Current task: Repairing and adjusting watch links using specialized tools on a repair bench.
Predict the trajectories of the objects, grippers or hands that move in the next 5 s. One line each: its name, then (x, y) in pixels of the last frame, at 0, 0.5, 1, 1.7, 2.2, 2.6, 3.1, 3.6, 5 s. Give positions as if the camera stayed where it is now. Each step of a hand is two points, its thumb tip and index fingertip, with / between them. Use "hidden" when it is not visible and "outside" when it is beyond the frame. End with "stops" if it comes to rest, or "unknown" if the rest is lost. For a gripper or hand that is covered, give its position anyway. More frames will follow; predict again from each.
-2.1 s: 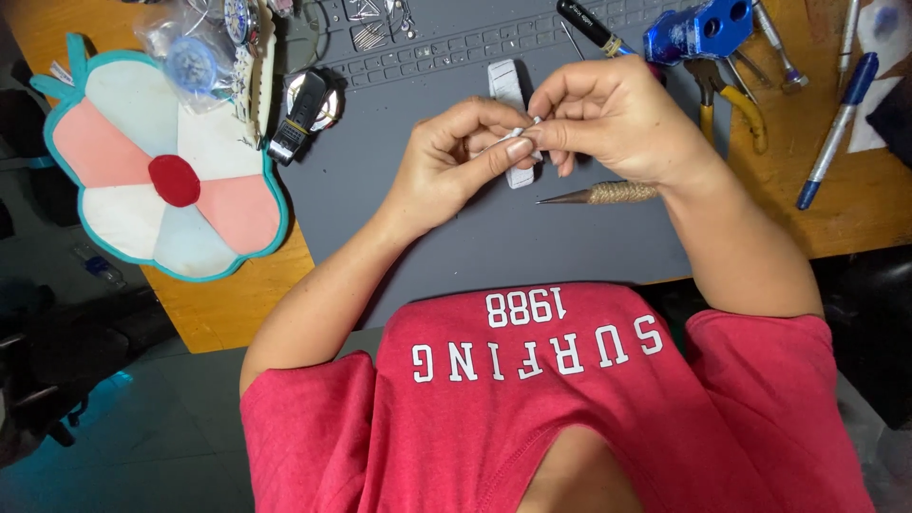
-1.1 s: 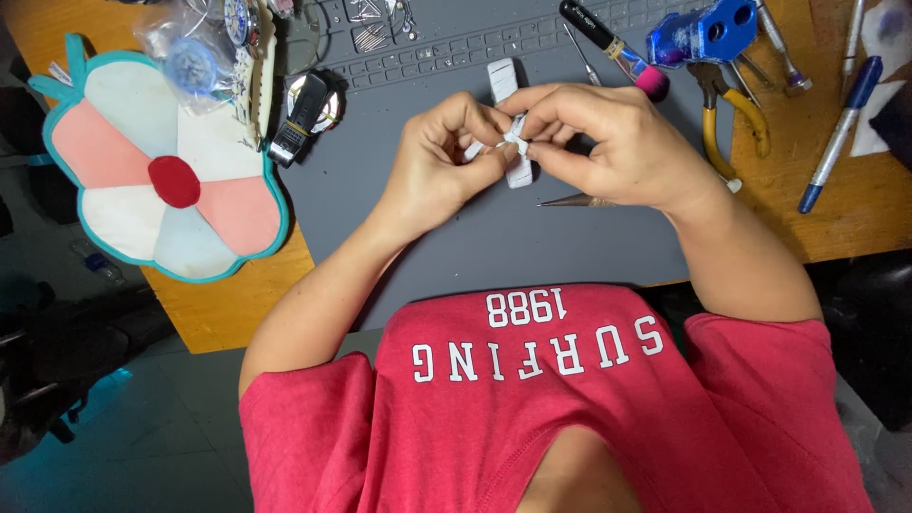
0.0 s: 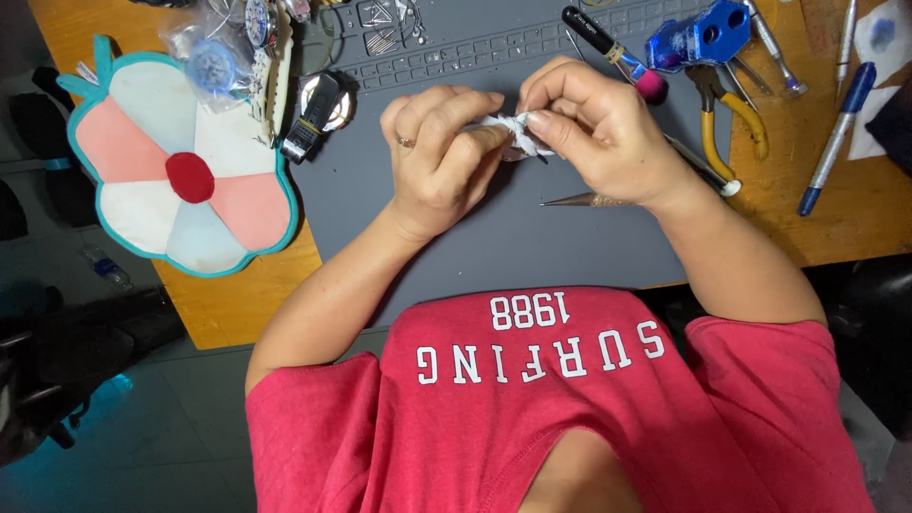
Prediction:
gold watch with white strap: (516, 135) (511, 133) (506, 151) (497, 150) (504, 144) (504, 141) (501, 144) (500, 152) (497, 140)
left hand: (502, 126)/(492, 136) (519, 157)/(510, 178) (502, 166)/(488, 100) (476, 122)/(502, 126) (481, 130)/(507, 130) (485, 136)/(478, 140) (485, 139)/(479, 107) (480, 140)/(485, 131) (491, 146)/(485, 96)
right hand: (532, 116)/(529, 117) (541, 100)/(541, 93) (536, 125)/(527, 116) (522, 148)/(527, 145) (534, 140)/(535, 155) (531, 140)/(533, 136) (519, 173)/(528, 131) (510, 157)/(512, 129) (523, 145)/(525, 113)

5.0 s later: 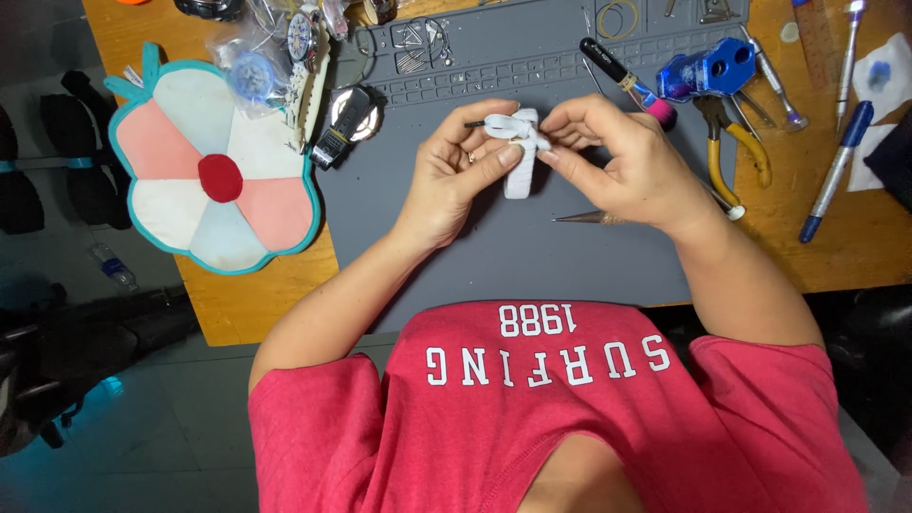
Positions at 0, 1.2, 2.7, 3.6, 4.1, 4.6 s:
gold watch with white strap: (520, 150) (520, 148) (546, 129) (531, 157) outside outside
left hand: (515, 155)/(512, 109) (497, 139)/(487, 141) (525, 194)/(537, 183) (518, 176)/(526, 135) (503, 133)/(514, 117) (492, 116)/(503, 107)
right hand: (544, 156)/(547, 126) (551, 127)/(549, 120) (551, 157)/(538, 150) (529, 172)/(524, 165) outside outside

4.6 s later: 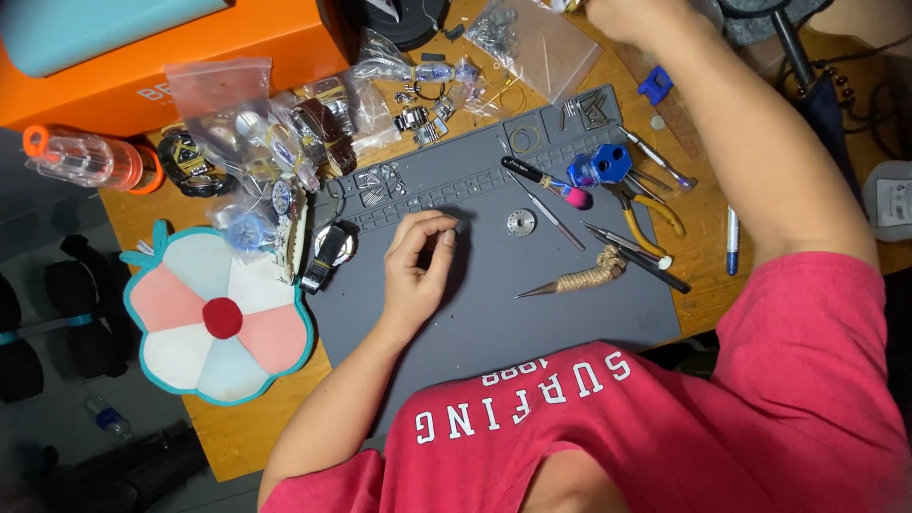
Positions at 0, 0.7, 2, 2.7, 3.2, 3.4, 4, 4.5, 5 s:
gold watch with white strap: (566, 4) (509, 291) (496, 257) (504, 250) (497, 260) (496, 261) (498, 260) (493, 289) (526, 331)
clear plastic zip bag: hidden (447, 233) (466, 214) (464, 224) (468, 220) (469, 220) (471, 224) (455, 225) (433, 273)
left hand: (448, 235)/(455, 227) (469, 292)/(462, 272) (459, 278)/(469, 283) (479, 290)/(476, 292) (475, 287)/(477, 287) (472, 287)/(475, 288) (470, 286)/(478, 294) (468, 289)/(471, 290) (431, 334)/(504, 273)
right hand: (579, 20)/(582, 20) (471, 289)/(482, 287) (470, 282)/(471, 264) (484, 282)/(490, 267) (475, 293)/(489, 279) (475, 295)/(492, 280) (478, 293)/(488, 279) (474, 282)/(475, 286) (487, 316)/(488, 301)

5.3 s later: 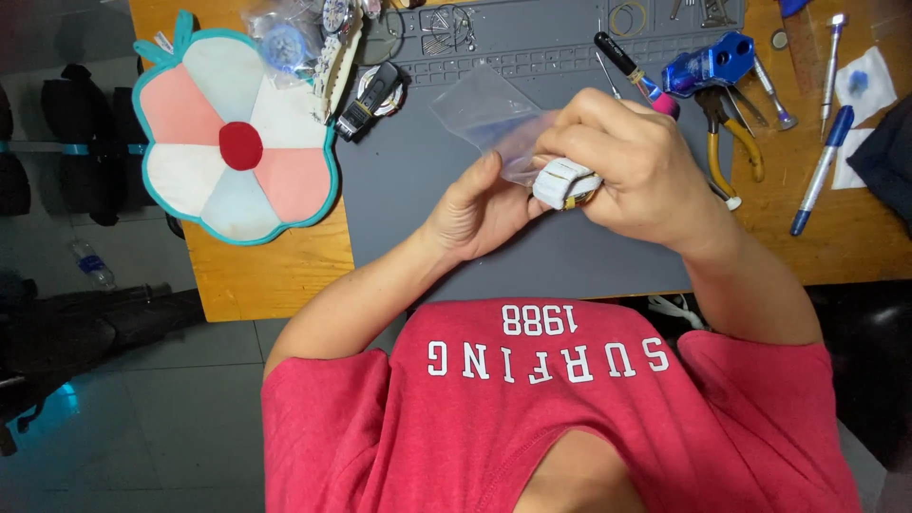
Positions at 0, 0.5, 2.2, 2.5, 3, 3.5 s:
gold watch with white strap: (566, 184) (547, 208) (816, 217) (906, 195) outside outside
clear plastic zip bag: (496, 120) (472, 110) (696, 252) (793, 322) outside outside
left hand: (498, 158)/(564, 126) (507, 146)/(550, 121) (830, 293)/(832, 271) (877, 438)/(854, 432) outside outside

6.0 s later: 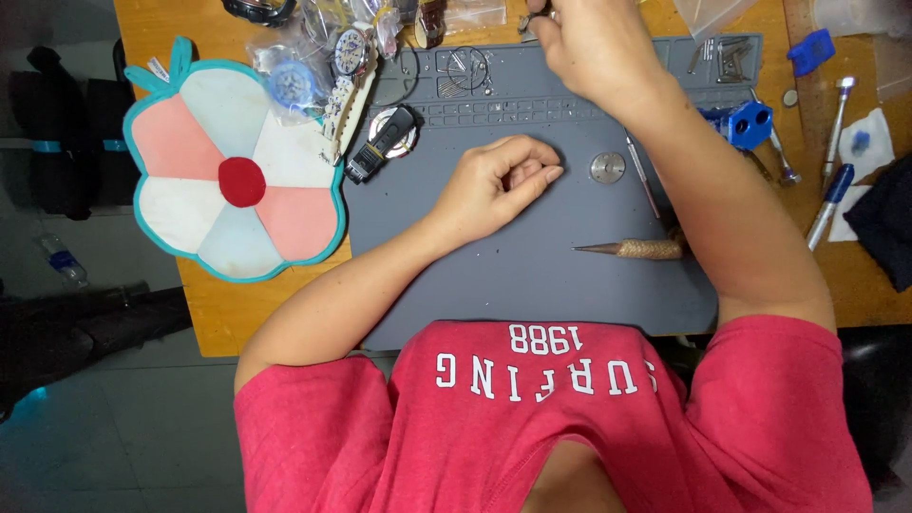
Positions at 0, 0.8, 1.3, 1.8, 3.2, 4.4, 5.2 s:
yellow-handled end cutter pliers: (867, 206) (867, 206) (747, 183) hidden (636, 159) (631, 151) (653, 139)
metal link watch band: hidden (585, 236) (543, 254) (566, 229) (558, 175) (584, 178) (570, 193)
left hand: (555, 174)/(556, 170) (553, 146)/(565, 136) (533, 224)/(519, 214) (549, 228)/(541, 222) (556, 188)/(558, 172) (577, 188)/(575, 173) (570, 229)/(588, 199)
right hand: (538, 20)/(541, 11) (657, 205)/(648, 202) (730, 191)/(748, 198) unknown

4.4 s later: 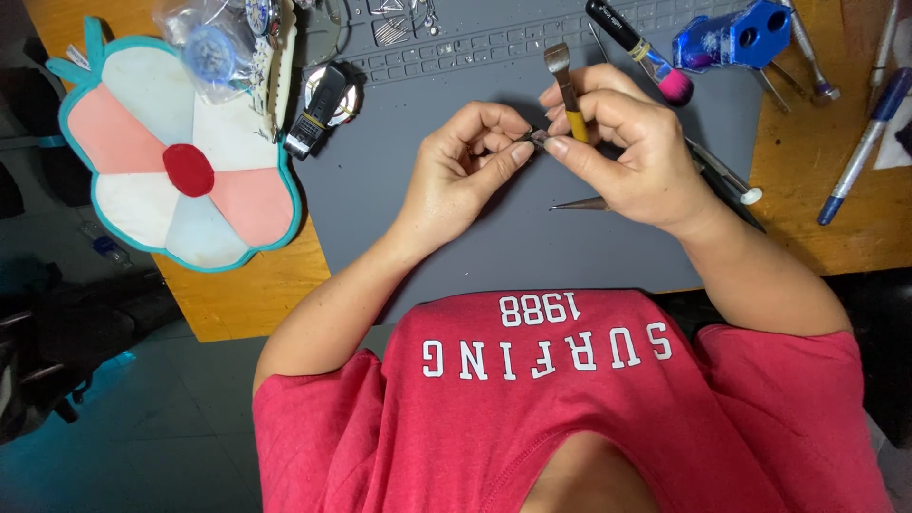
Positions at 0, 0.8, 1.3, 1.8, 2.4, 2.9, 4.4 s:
yellow-handled end cutter pliers: (570, 103) (601, 82) (597, 97) (613, 93) (551, 95) (494, 201) (505, 198)
metal link watch band: (530, 138) (525, 153) (547, 142) (482, 85) (477, 91) (453, 80) (478, 104)
small metal watch link piece: hidden (567, 107) (569, 106) (545, 120) stops
left hand: (527, 149)/(524, 131) (533, 194)/(550, 158) (544, 134)/(542, 131) (486, 97)/(494, 77) (467, 78)/(482, 72) (448, 65)/(455, 54) (479, 94)/(489, 82)
right hand: (553, 139)/(554, 133) (582, 105)/(586, 111) (580, 114)/(593, 112) (593, 102)/(606, 110) (549, 107)/(567, 105) (490, 211)/(514, 203) (563, 75)/(572, 69)

